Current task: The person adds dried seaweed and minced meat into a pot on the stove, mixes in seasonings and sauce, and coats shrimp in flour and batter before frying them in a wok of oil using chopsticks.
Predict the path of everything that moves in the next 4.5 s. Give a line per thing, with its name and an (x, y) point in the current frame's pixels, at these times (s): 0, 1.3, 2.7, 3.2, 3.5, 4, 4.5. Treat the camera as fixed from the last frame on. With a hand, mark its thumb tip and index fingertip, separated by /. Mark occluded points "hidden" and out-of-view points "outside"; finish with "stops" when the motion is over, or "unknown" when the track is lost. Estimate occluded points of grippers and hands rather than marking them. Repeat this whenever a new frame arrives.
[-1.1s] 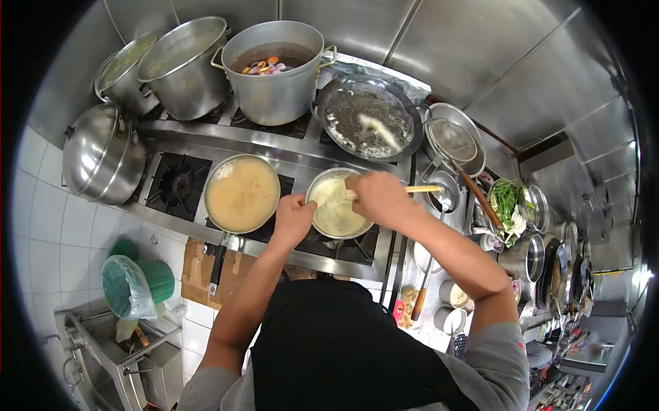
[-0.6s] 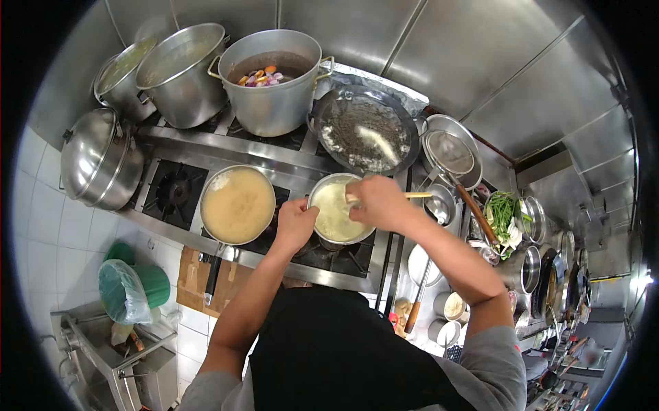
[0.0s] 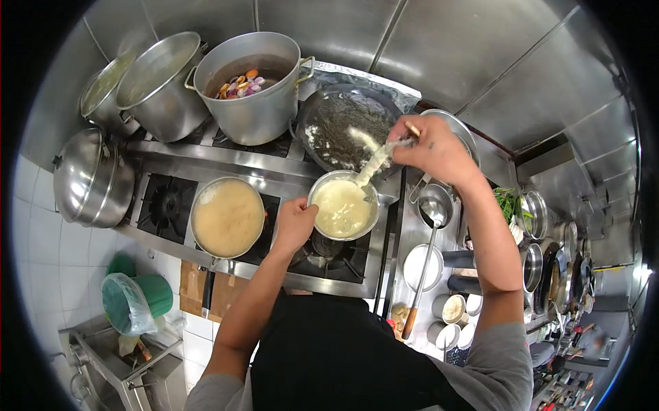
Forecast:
metal bowl of batter: (343, 206) (324, 227) (350, 212) (367, 207) (359, 220) (337, 249) (303, 268)
wooden chopsticks: (411, 129) (392, 207) (382, 179) (433, 107) (392, 112) (397, 143) (409, 145)
battered shrimp: (373, 164) (348, 141) stops
battered shrimp: hidden hidden (368, 196) (397, 144) (374, 138) (379, 154) (379, 154)
left hand: (312, 209)/(311, 217) (294, 231)/(298, 230) (319, 216)/(320, 219) (338, 211)/(335, 216) (330, 225)/(325, 231) (307, 252)/(304, 257) (274, 271)/(278, 258)
right hand: (400, 153)/(399, 145) (345, 224)/(341, 217) (382, 194)/(382, 178) (421, 129)/(424, 126) (384, 126)/(388, 121) (391, 145)/(397, 146) (415, 118)/(410, 122)

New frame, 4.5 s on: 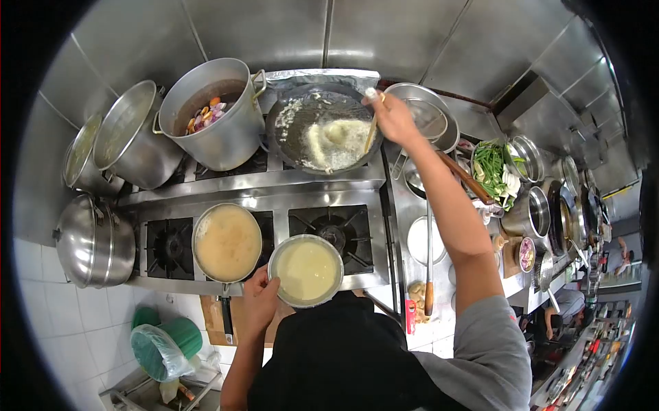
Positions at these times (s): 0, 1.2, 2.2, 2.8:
wooden chopsticks: (374, 125) (343, 114) (359, 138) (337, 111)
battered shrimp: (352, 142) (332, 122) (310, 100) (310, 100)
left hand: (278, 281)/(279, 268) (270, 287)/(269, 275) stops
right hand: (371, 97)/(369, 102) (342, 108)/(349, 111) (355, 128)/(364, 130) (341, 103)/(343, 107)

